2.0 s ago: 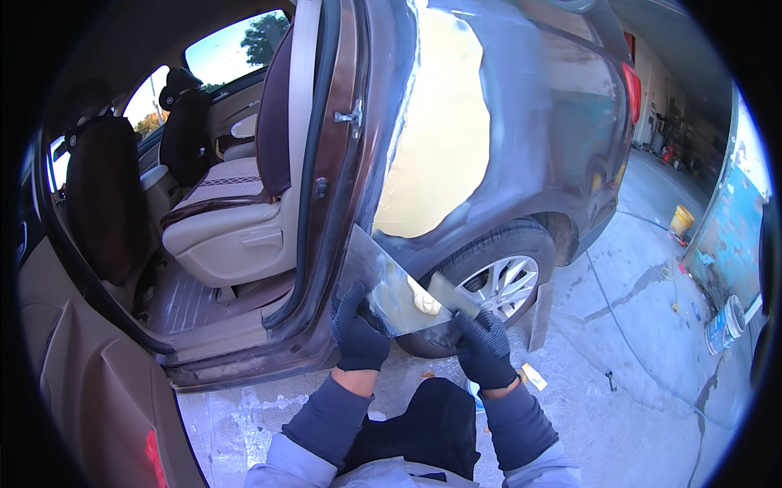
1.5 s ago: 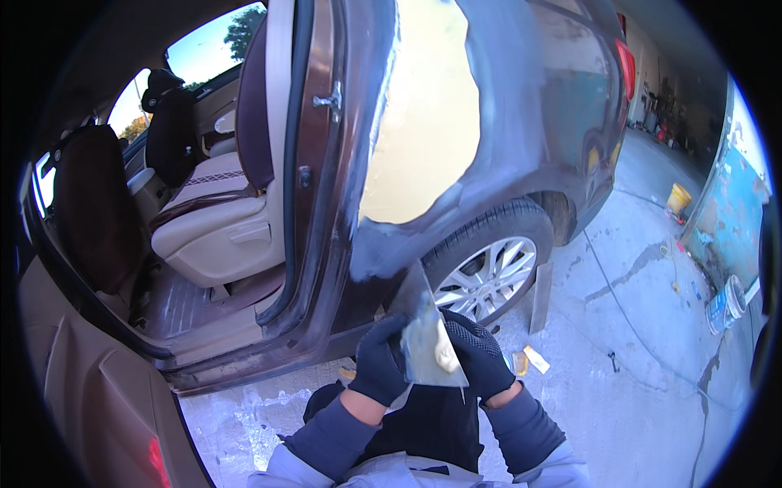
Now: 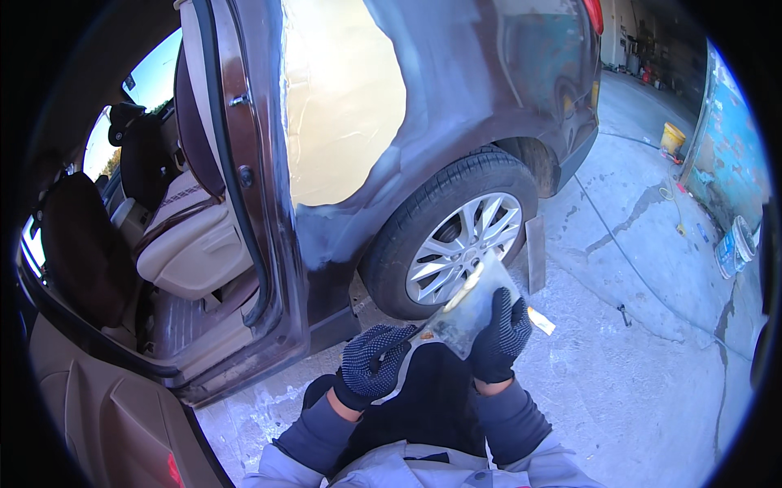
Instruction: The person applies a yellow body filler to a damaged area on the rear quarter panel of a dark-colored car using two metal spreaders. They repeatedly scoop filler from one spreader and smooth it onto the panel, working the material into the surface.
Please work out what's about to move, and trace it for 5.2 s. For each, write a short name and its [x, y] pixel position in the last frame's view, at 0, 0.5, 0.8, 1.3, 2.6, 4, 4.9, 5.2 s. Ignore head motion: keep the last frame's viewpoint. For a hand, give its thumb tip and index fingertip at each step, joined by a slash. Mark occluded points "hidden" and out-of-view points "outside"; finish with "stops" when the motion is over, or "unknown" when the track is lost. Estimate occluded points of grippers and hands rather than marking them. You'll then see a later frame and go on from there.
large metal spreader: [398, 343] [403, 318] [377, 311] [406, 336] [435, 307] outside [357, 51] [373, 95]
small metal spreader: [470, 306] [462, 291] [449, 340] [468, 345] hidden [486, 341] stops
left hand: [401, 341]/[406, 331] [382, 325]/[384, 312] [347, 309]/[353, 298] [380, 326]/[394, 313] [432, 344]/[432, 328] [339, 295]/[305, 268] [345, 300]/[308, 269] [346, 300]/[309, 269]
right hand: [499, 293]/[495, 287] [469, 313]/[470, 294] [450, 351]/[443, 338] [471, 339]/[468, 330] [443, 332]/[446, 319] outside [388, 77]/[347, 56] [399, 131]/[360, 104]

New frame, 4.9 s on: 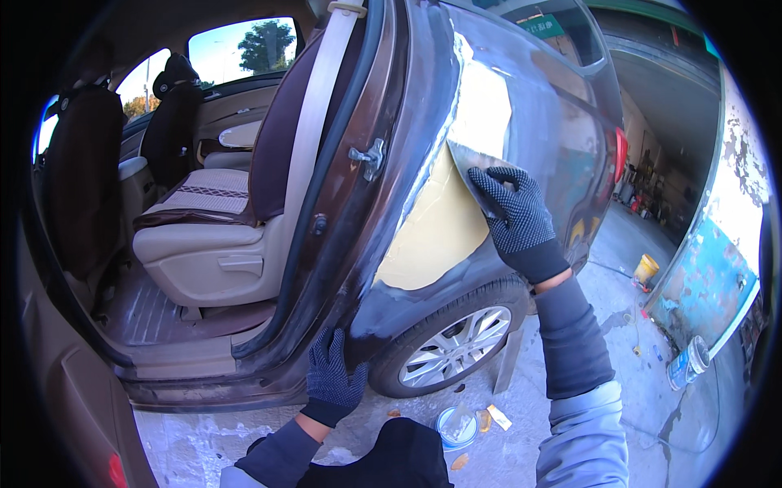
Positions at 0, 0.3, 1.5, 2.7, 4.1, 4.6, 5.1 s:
large metal spreader: [480, 174] [471, 213] [417, 288] [478, 88] [463, 181] [443, 228] [412, 275]
left hand: [361, 367]/[338, 330] [362, 367]/[338, 331] [375, 310]/[395, 282] [439, 80]/[450, 68] [411, 179]/[431, 158] [392, 228]/[414, 205] [364, 279]/[382, 254]
right hand: [491, 206]/[474, 176] [476, 248]/[462, 217] [431, 316]/[414, 286] [501, 115]/[491, 88] [477, 212]/[471, 176] [453, 263]/[451, 223] [421, 309]/[419, 270]

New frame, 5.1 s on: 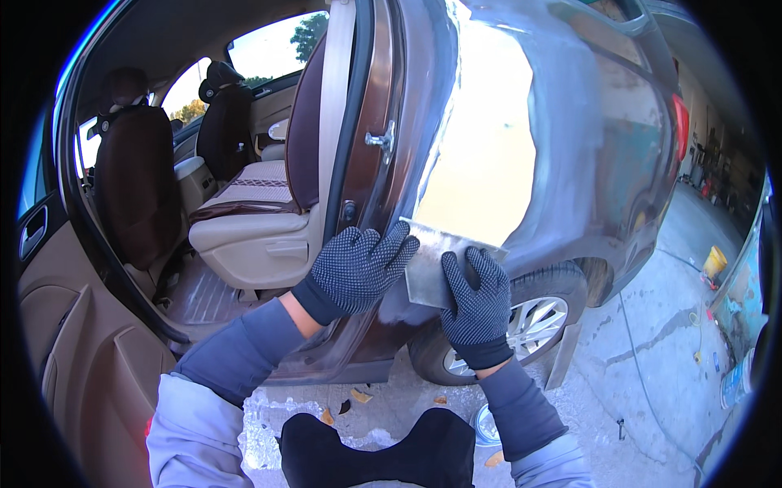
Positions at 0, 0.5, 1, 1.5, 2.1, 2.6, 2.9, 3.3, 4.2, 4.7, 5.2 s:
large metal spreader: [442, 262] [423, 314] [496, 92] [488, 56] [487, 114] [479, 191] [468, 218] [451, 250] [415, 318] [492, 362] [403, 390]
small metal spreader: [486, 425] [486, 425] [486, 425] [486, 425] [486, 425] [486, 425] [486, 425] [486, 425] hidden hidden [502, 416]
left hand: [391, 265]/[410, 240] [375, 315]/[395, 297] [441, 95]/[450, 74] [435, 48]/[443, 35] [435, 114]/[452, 94] [425, 197]/[445, 172] [416, 225]/[437, 197] [402, 257]/[426, 231] [370, 319]/[391, 299] [440, 412]/[443, 393] [380, 408]/[384, 393]
right hand: [453, 298]/[449, 257] [437, 342]/[431, 308] [533, 122]/[511, 84] [517, 74]/[496, 46] [521, 143]/[497, 108] [500, 228]/[489, 182] [489, 253]/[480, 208] [471, 286]/[463, 245] [433, 350]/[426, 315] [478, 390]/[484, 377] [498, 418]/[517, 413]

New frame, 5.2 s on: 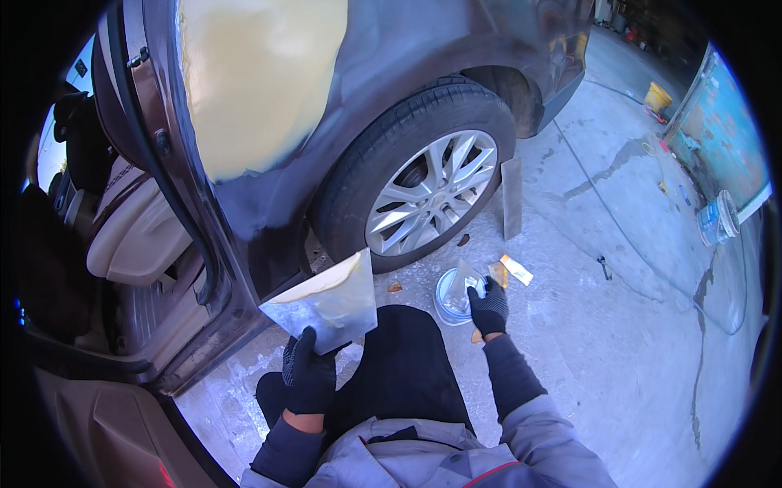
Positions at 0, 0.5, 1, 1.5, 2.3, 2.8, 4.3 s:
large metal spreader: [328, 305] [293, 334] [254, 323] [248, 329] [245, 331] [223, 301] [244, 308]
small metal spreader: [463, 288] [476, 242] [443, 92] [390, 73] [316, 191] [292, 303] [360, 156]
left hand: [311, 338]/[311, 317] [271, 359]/[270, 338] [225, 351]/[231, 318] [222, 355]/[226, 325] [219, 356]/[224, 327] [190, 325]/[195, 299] [212, 327]/[224, 301]
right hand: [462, 290]/[481, 277] [471, 247]/[476, 244] [442, 106]/[439, 80] [407, 97]/[382, 61] [308, 221]/[279, 193] [295, 308]/[273, 291] [344, 188]/[309, 153]

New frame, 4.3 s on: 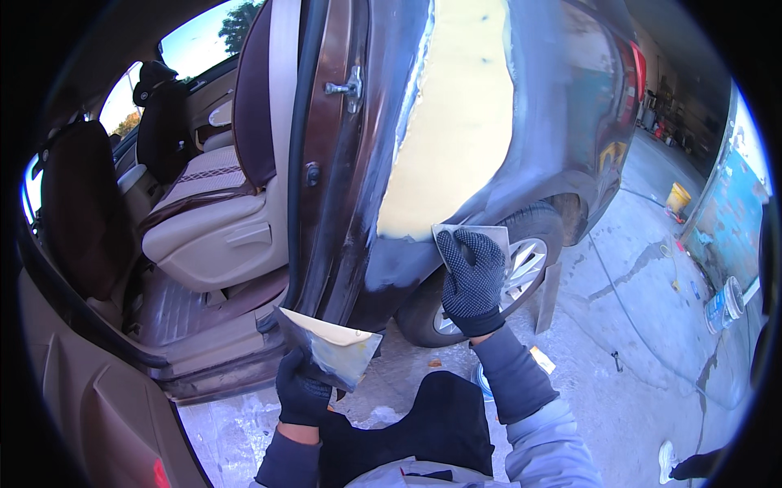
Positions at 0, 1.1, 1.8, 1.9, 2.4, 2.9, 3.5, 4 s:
large metal spreader: [330, 346] [325, 325] [330, 337] [334, 331] [397, 374] [356, 367] [340, 332] [315, 335]
small metal spreader: [472, 246] [435, 308] [411, 274] [413, 310] [413, 355] [507, 214] [419, 331] [515, 183]
left hand: [292, 355]/[308, 335] [280, 331]/[286, 310] [288, 343]/[295, 317] [288, 339]/[293, 312] [347, 352]/[363, 344] [319, 354]/[335, 346] [302, 336]/[313, 313] [284, 342]/[300, 317]
right hand: [456, 269]/[443, 235] [449, 317]/[428, 299] [422, 297]/[408, 270] [419, 319]/[409, 295] [411, 343]/[388, 311] [502, 236]/[497, 216] [426, 332]/[414, 314] [515, 204]/[518, 178]

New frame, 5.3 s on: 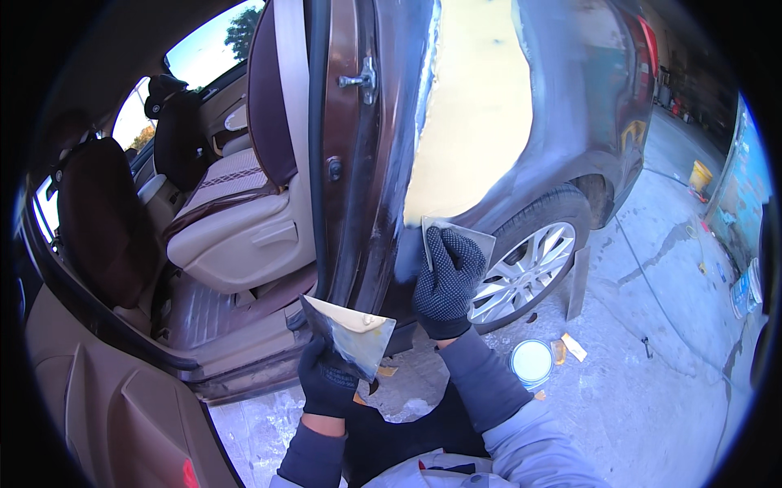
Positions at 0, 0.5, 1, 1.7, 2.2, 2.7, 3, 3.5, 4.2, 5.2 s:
large metal spreader: [349, 335] [346, 328] [362, 309] [394, 293] [392, 295] [389, 298] [429, 298] [369, 290] [346, 300] [318, 307]
small metal spreader: [457, 246] [434, 261] [444, 284] [455, 179] [470, 183] [527, 189] [499, 276] [545, 166] [491, 194] [424, 252]
left hand: [316, 341]/[330, 315] [311, 337]/[323, 312] [328, 324]/[341, 300] [364, 307]/[373, 293] [363, 307]/[371, 295] [361, 310]/[372, 288] [384, 311]/[390, 299] [336, 300]/[350, 275] [321, 308]/[333, 283] [293, 316]/[308, 289]
right hand: [435, 267]/[432, 232] [416, 276]/[404, 251] [466, 303]/[442, 283] [456, 246]/[434, 227] [477, 243]/[445, 234] [523, 236]/[496, 224] [512, 282]/[497, 258] [545, 178]/[546, 157] [481, 201]/[489, 175] [393, 254]/[396, 229]

